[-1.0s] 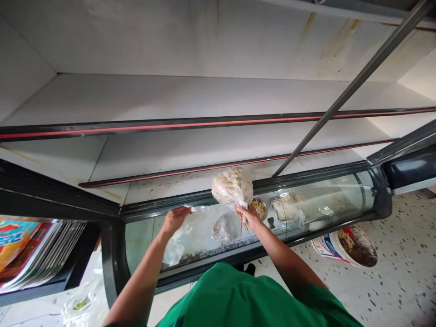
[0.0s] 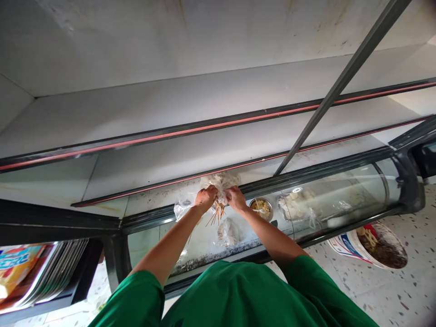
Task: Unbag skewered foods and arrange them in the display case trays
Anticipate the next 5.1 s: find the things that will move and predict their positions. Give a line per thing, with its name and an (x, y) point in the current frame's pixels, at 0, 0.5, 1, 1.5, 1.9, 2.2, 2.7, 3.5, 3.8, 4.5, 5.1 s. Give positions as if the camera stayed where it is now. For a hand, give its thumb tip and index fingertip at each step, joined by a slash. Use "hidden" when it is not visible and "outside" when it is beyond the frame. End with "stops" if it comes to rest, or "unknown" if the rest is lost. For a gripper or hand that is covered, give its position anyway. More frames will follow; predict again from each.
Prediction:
empty clear plastic bag: (185, 205) (185, 209) (189, 208) (193, 210) (189, 200) (202, 220) (190, 192) (183, 207) (182, 219) (183, 243) (179, 236)
left hand: (216, 196)/(218, 194) (219, 192)/(223, 191) (224, 188)/(225, 188) (223, 189)/(224, 187) (224, 190)/(224, 183) (216, 188)/(219, 188) (221, 190)/(226, 189) (222, 200)/(222, 192) (213, 199)/(211, 189) (204, 214)/(200, 196) (208, 223)/(215, 205)

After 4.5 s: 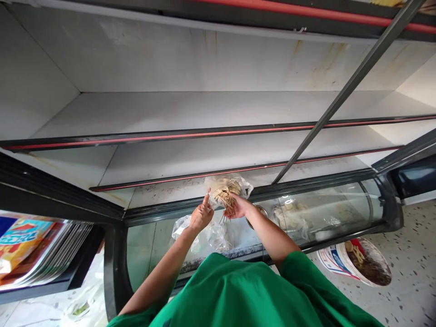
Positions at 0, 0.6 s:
left hand: (210, 209)/(208, 192) (212, 218)/(220, 203)
right hand: (229, 193)/(227, 206) (224, 191)/(225, 195)

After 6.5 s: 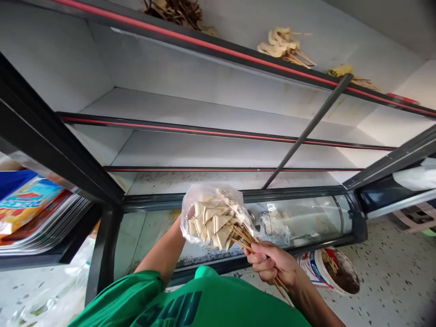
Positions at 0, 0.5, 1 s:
bunch of tofu-skin skewers in a clear bag: (217, 219) (195, 204) (205, 210)
right hand: (254, 246)/(249, 254) (230, 229)/(225, 235) (240, 226)/(235, 235)

